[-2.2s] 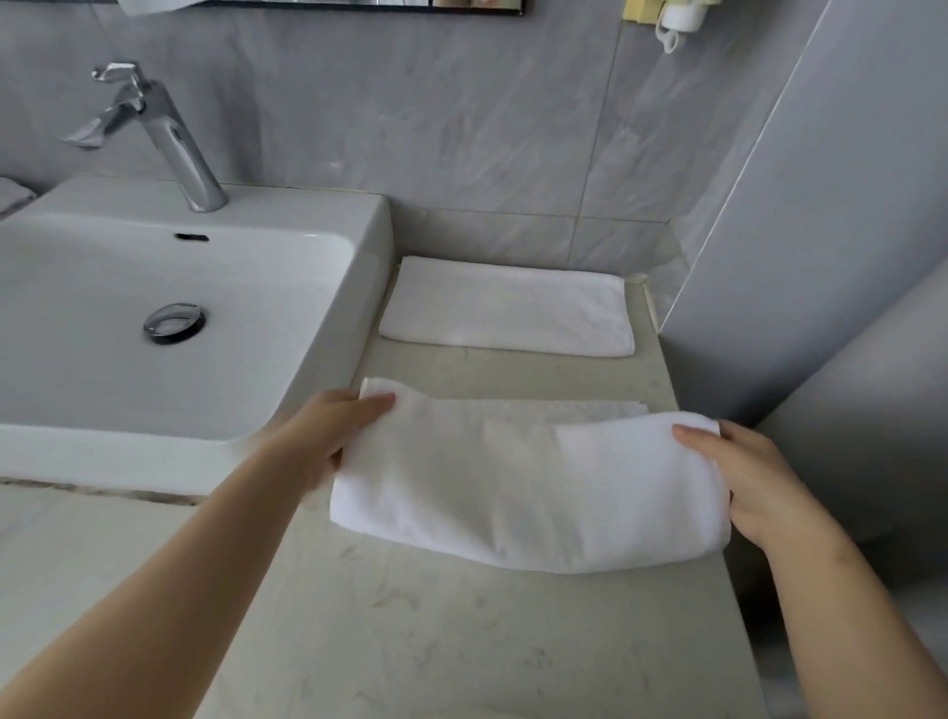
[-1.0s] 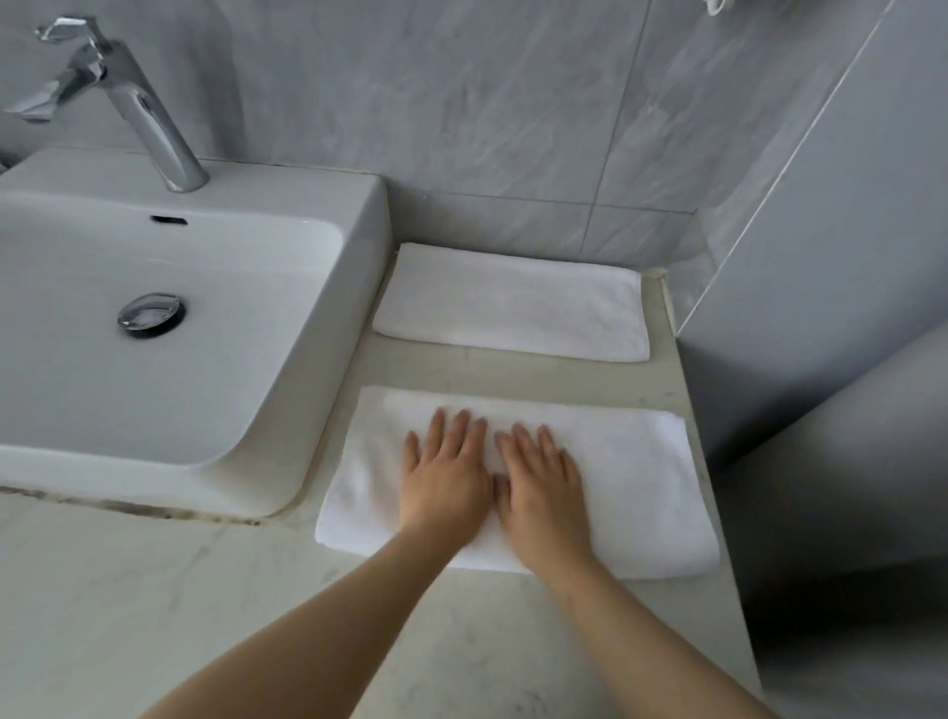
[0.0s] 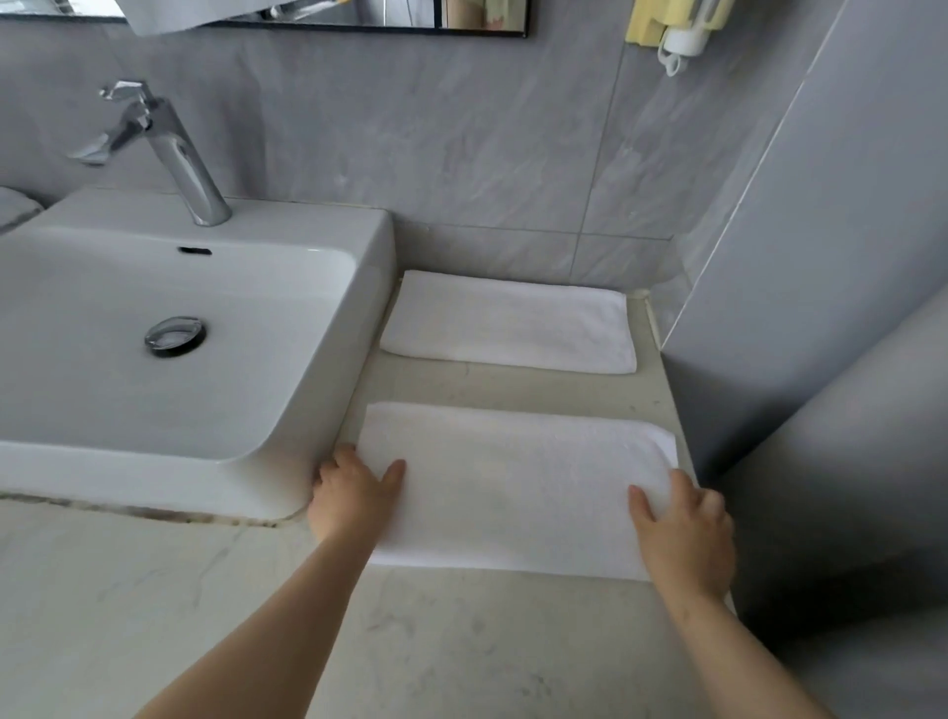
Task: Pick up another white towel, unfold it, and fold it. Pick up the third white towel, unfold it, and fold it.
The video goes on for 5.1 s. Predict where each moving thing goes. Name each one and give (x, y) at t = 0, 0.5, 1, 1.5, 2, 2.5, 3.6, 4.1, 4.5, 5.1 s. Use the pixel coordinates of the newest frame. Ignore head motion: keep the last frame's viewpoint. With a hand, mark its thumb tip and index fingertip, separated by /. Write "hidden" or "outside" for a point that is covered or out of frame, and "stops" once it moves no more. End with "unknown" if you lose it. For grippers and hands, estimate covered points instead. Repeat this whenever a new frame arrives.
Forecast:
folded white towel: (518, 489) (524, 435) (522, 314) (517, 323) (517, 311) (477, 313) stops
left hand: (395, 459)/(346, 453) (398, 374)/(374, 384) (411, 268)/(391, 278) (414, 292)/(397, 301) (428, 293)/(434, 264) (327, 294)/(328, 254) outside outside outside outside
right hand: (635, 492)/(673, 479) (647, 424)/(665, 446) (625, 293)/(642, 306) (612, 315)/(628, 324) (578, 309)/(591, 271) (445, 253)/(446, 197) outside outside outside outside

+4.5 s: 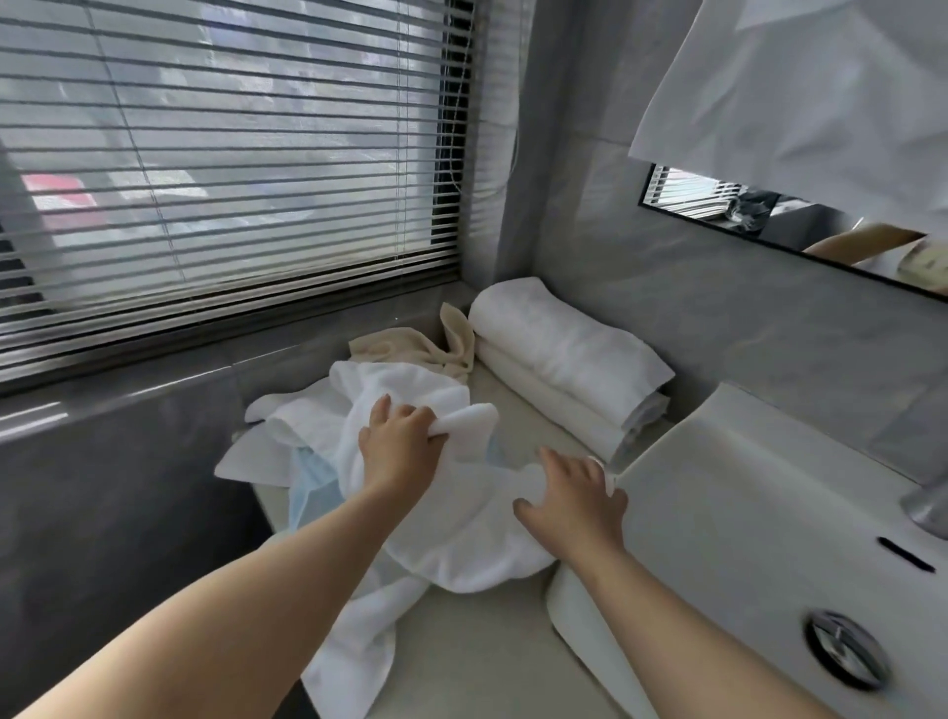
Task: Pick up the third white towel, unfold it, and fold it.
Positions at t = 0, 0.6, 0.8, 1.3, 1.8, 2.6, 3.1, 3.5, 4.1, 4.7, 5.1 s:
white towel with gold hotel logo: (444, 482) (500, 426) (565, 401) (918, 465) hidden hidden hidden hidden hidden hidden hidden
left hand: (439, 423)/(432, 426) (506, 348)/(500, 357) (553, 308)/(543, 313) (832, 288)/(832, 293) outside unknown
right hand: (519, 489)/(541, 437) (450, 462)/(535, 381) (483, 423)/(568, 342) (715, 411)/(833, 347) outside unknown

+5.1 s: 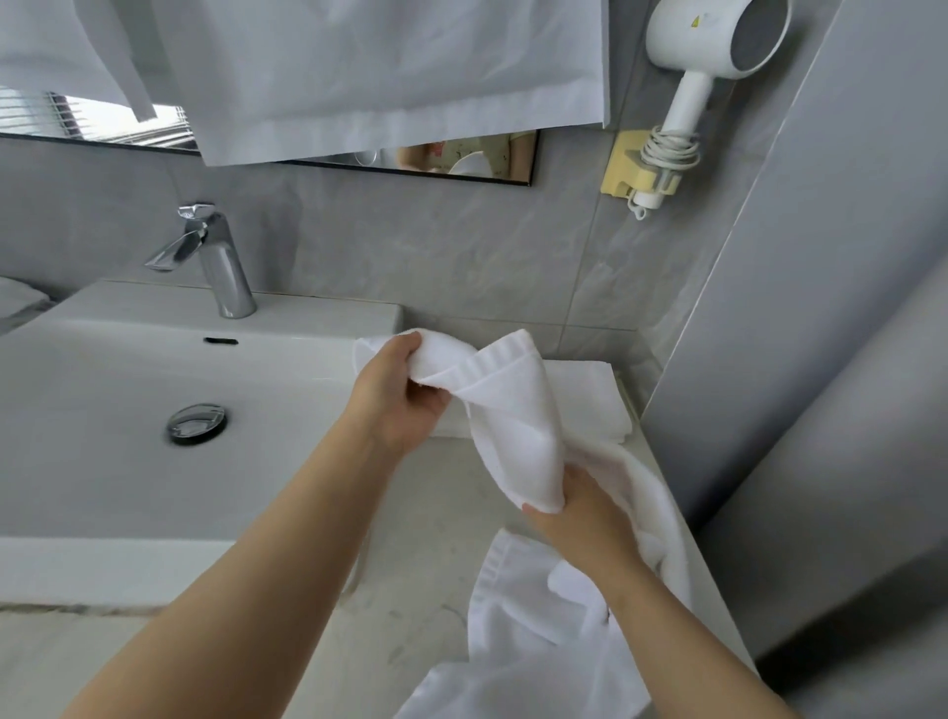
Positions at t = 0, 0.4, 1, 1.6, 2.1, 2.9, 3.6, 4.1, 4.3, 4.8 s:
white towel with gold hotel logo: (541, 541) (536, 530) (533, 551) (515, 547) (508, 548) (506, 565) (489, 550) (486, 523) (485, 528) (507, 497)
left hand: (426, 336)/(436, 340) (445, 398)/(444, 390) (565, 482)/(539, 424) (471, 399)/(475, 419) (439, 407)/(436, 419) (474, 523)/(455, 539) (438, 444)/(442, 460) (441, 399)/(451, 410) (466, 420)/(461, 433) (405, 355)/(415, 362)
right hand: (525, 495)/(525, 490) (506, 495)/(508, 471) (576, 399)/(539, 413) (564, 446)/(561, 448) (607, 468)/(602, 474) (588, 529)/(573, 536) (589, 487)/(580, 476) (578, 459)/(581, 428) (585, 451)/(579, 427) (667, 400)/(657, 396)

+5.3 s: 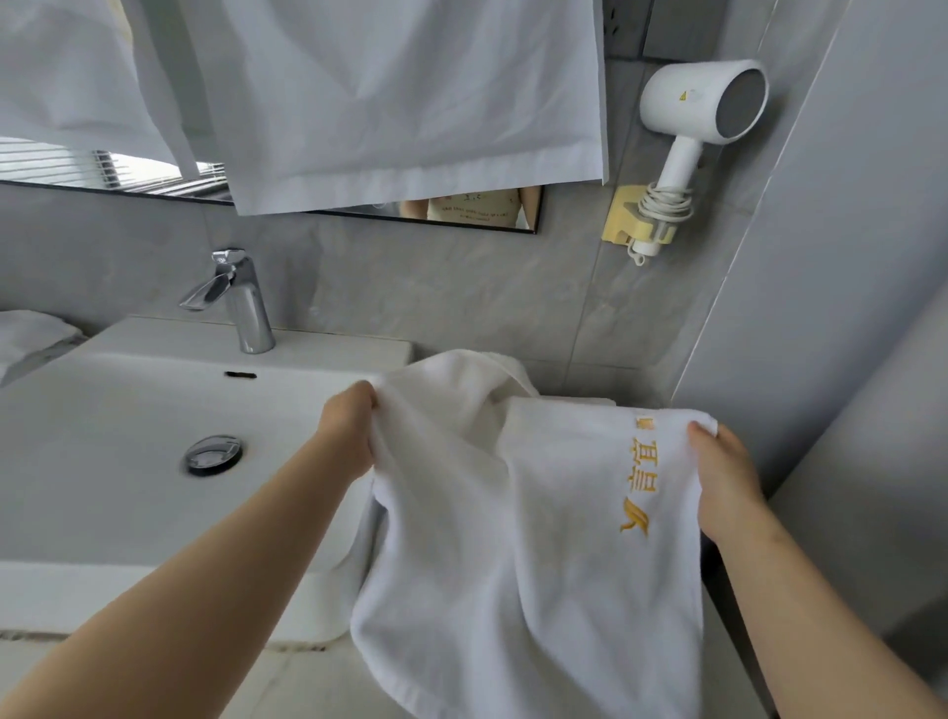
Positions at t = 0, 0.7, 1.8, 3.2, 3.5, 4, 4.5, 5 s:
white towel with gold hotel logo: (526, 534) (531, 595) (522, 663) (519, 586) (533, 534) (518, 553) (521, 530) (523, 586)
left hand: (372, 402)/(377, 405) (458, 595)/(439, 576) (461, 579)/(451, 558) (510, 411)/(502, 429) (458, 339)/(464, 359) (452, 397)/(467, 351) (436, 329)/(426, 329) (500, 453)/(500, 425)
right hand: (689, 423)/(681, 416) (560, 705)/(549, 636) (604, 605)/(611, 623) (603, 473)/(609, 473) (656, 403)/(658, 387) (622, 443)/(627, 455) (659, 418)/(667, 392) (595, 504)/(598, 476)

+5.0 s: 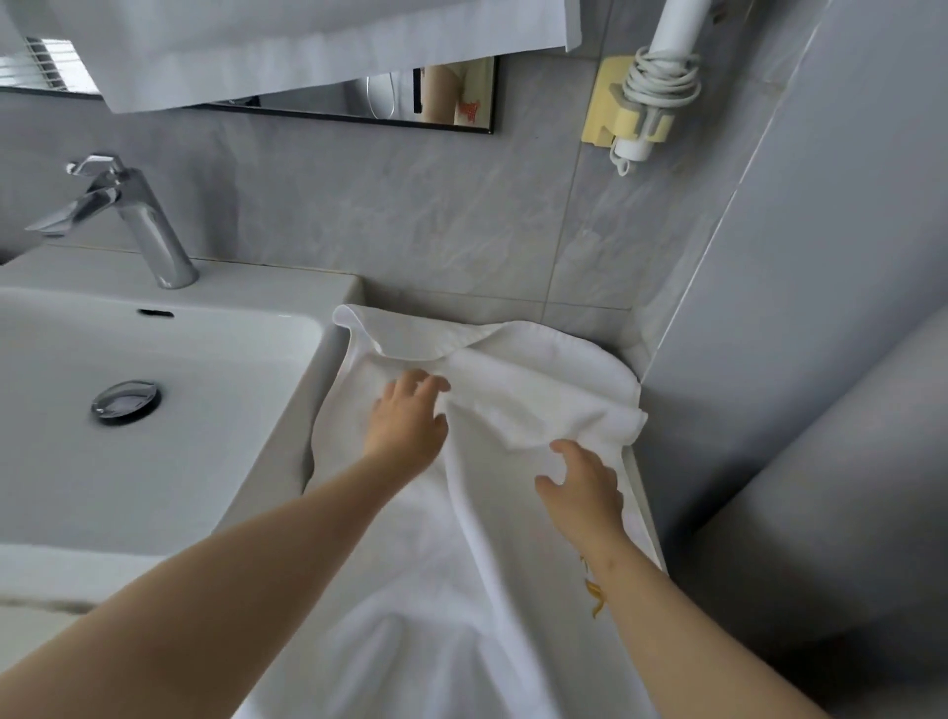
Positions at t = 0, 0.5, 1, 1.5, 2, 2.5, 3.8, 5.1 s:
white towel with gold hotel logo: (477, 519) (477, 519) (469, 584) (473, 576) (472, 562) (477, 552) (495, 576) (473, 621)
left hand: (436, 409)/(441, 377) (442, 661)/(453, 649) outside outside/(426, 712) outside/(420, 706) outside (387, 679)/(398, 659) (417, 508)/(410, 506)
right hand: (543, 472)/(554, 438) (528, 698)/(519, 686) outside outside outside outside outside/(556, 712) (578, 546)/(624, 566)

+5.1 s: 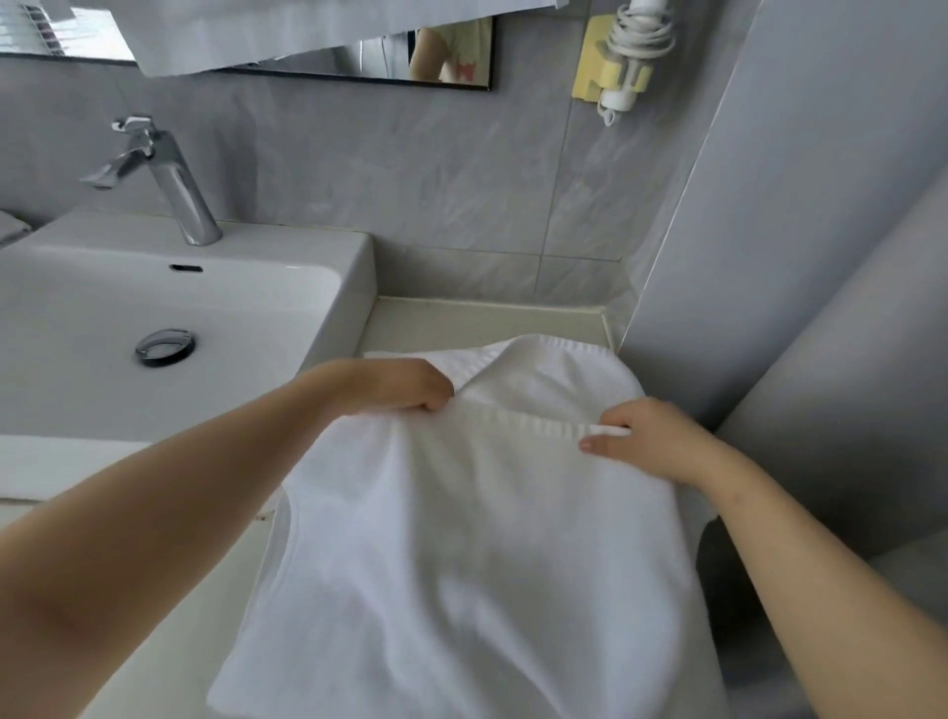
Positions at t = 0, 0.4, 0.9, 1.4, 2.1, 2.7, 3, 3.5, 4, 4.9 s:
white towel with gold hotel logo: (481, 541) (492, 473) (502, 456) (504, 472) (486, 460) (470, 467) (464, 453) (475, 432) (476, 438) (465, 410)
left hand: (435, 410)/(429, 406) (445, 329)/(441, 336) (461, 342)/(458, 344) (512, 381)/(513, 357) (452, 352)/(455, 335) (443, 380)/(422, 363) (468, 335)/(425, 316) (429, 272)/(412, 270) (403, 319)/(374, 301) (375, 210)/(367, 188)
right hand: (572, 441)/(611, 456) (568, 343)/(593, 338) (609, 341)/(614, 338) (568, 373)/(559, 348) (549, 366)/(550, 311) (499, 342)/(506, 348) (509, 324)/(521, 329) (522, 291)/(530, 300) (519, 292)/(528, 296) (531, 304)/(585, 302)

